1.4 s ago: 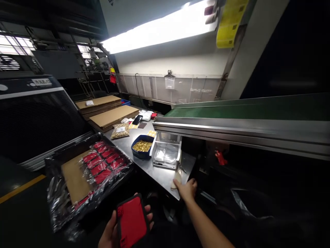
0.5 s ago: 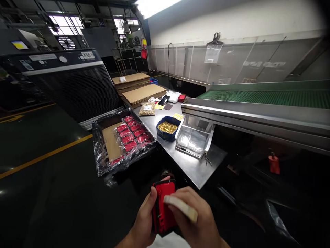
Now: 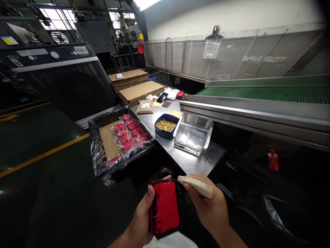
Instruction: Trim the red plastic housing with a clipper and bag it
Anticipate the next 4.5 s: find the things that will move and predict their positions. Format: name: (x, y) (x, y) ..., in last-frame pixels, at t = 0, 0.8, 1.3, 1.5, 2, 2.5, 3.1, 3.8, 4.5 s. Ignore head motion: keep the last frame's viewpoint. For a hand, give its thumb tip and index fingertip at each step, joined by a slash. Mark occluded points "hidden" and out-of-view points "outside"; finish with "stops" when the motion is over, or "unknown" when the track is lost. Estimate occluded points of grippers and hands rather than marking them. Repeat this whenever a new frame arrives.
red and black plastic housing: (166, 207) (170, 208) (165, 212) (165, 214) (169, 202) (171, 209) (169, 207) (170, 201) (168, 202)
beige flat pad: (196, 186) (187, 205) (195, 171) (193, 166) stops
metal nail clipper: (206, 157) (206, 157) (206, 157) (206, 157) (206, 157) (206, 157) (206, 156) (205, 154) (215, 159)
left hand: (153, 180)/(167, 176) (155, 181)/(174, 180) (149, 184)/(173, 182) (148, 189)/(174, 188) (177, 226)/(175, 180) (183, 243)/(175, 187) (180, 237)/(173, 184) (180, 224)/(172, 179) (175, 217)/(172, 181)
right hand: (187, 187)/(185, 182) (176, 214)/(174, 209) (193, 171)/(198, 165) (192, 167)/(197, 162) (180, 202)/(175, 187) (179, 222)/(177, 193) (206, 158)/(207, 162) (183, 176)/(181, 166) (211, 158)/(213, 157)

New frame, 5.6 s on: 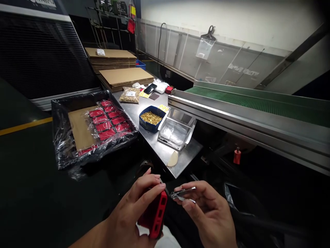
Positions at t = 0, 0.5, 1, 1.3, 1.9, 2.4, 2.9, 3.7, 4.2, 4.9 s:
red and black plastic housing: (155, 214) (155, 217) (154, 216) (154, 218) (154, 216) (156, 218) (157, 215) (157, 214) (154, 210) (150, 198)
metal nail clipper: (182, 194) (183, 193) (185, 196) (184, 198) (187, 194) (182, 198) (192, 192) (184, 195) (187, 177) (188, 164)
left hand: (152, 221)/(163, 189) (156, 228)/(163, 189) (155, 230)/(163, 190) (154, 226)/(163, 189) (147, 230)/(165, 189) (148, 233)/(167, 191) (147, 234)/(168, 190) (147, 232)/(169, 191) (151, 228)/(164, 183) (162, 218)/(157, 178)
right hand: (184, 201)/(183, 189) (188, 199)/(186, 190) (186, 202)/(185, 190) (185, 203)/(185, 193) (189, 201)/(188, 189) (184, 208)/(183, 195) (194, 197)/(193, 188) (187, 204)/(185, 192) (188, 179)/(191, 169) (188, 165)/(193, 166)

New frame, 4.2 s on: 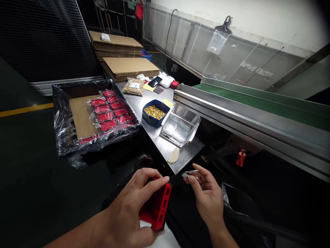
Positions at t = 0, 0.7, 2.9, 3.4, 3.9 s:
red and black plastic housing: (157, 205) (153, 193) hidden (117, 220) (131, 216)
metal nail clipper: (190, 175) (189, 162) (182, 170) (155, 184) (138, 198)
left hand: (152, 222)/(169, 180) (164, 214)/(160, 173) unknown
right hand: (191, 177)/(195, 167) (189, 163)/(193, 163) (183, 172)/(181, 173) (158, 186)/(155, 191) (135, 204)/(134, 205)

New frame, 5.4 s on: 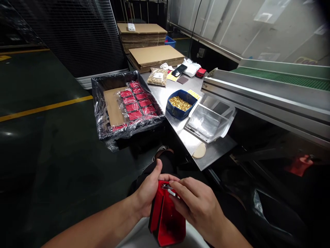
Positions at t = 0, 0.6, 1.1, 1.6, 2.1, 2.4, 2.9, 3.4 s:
red and black plastic housing: (168, 215) (171, 214) (188, 188) (194, 195) (202, 204) (200, 197) (200, 194) (205, 193)
metal nail clipper: (170, 189) (182, 193) (205, 172) (208, 173) (210, 167) (219, 164) (219, 171) (231, 174)
left hand: (159, 160)/(178, 182) (161, 160)/(182, 183) (174, 172)/(176, 165) (199, 198)/(194, 176) (203, 208)/(190, 196) (207, 223)/(191, 202) (193, 196)/(190, 198) (207, 207)/(189, 201)
right hand: (173, 194)/(169, 185) (188, 201)/(184, 189) (211, 174)/(200, 176) (215, 175)/(203, 179) (216, 166)/(204, 175) (225, 163)/(212, 171) (223, 169)/(213, 175) (238, 177)/(220, 183)

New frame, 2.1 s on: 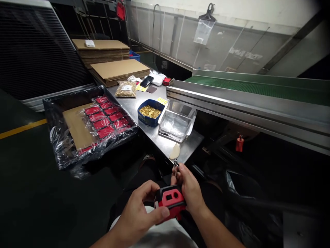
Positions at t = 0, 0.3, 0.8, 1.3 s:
red and black plastic housing: (171, 203) (169, 197) (170, 193) (172, 192)
metal nail clipper: (176, 166) (183, 161) (186, 167) (192, 167)
left hand: (169, 206)/(161, 200) (174, 219)/(162, 205) (159, 199)/(162, 201) (172, 204)/(162, 205)
right hand: (180, 164)/(173, 175) (186, 159)/(179, 169) (188, 164)/(182, 172) (196, 168)/(186, 178)

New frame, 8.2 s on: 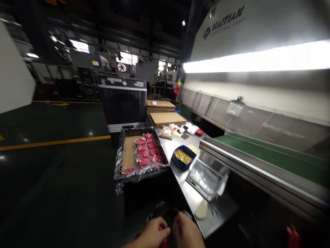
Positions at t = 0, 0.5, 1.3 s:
red and black plastic housing: (172, 236) outside outside
clear plastic bag: (188, 212) (163, 227) (153, 242)

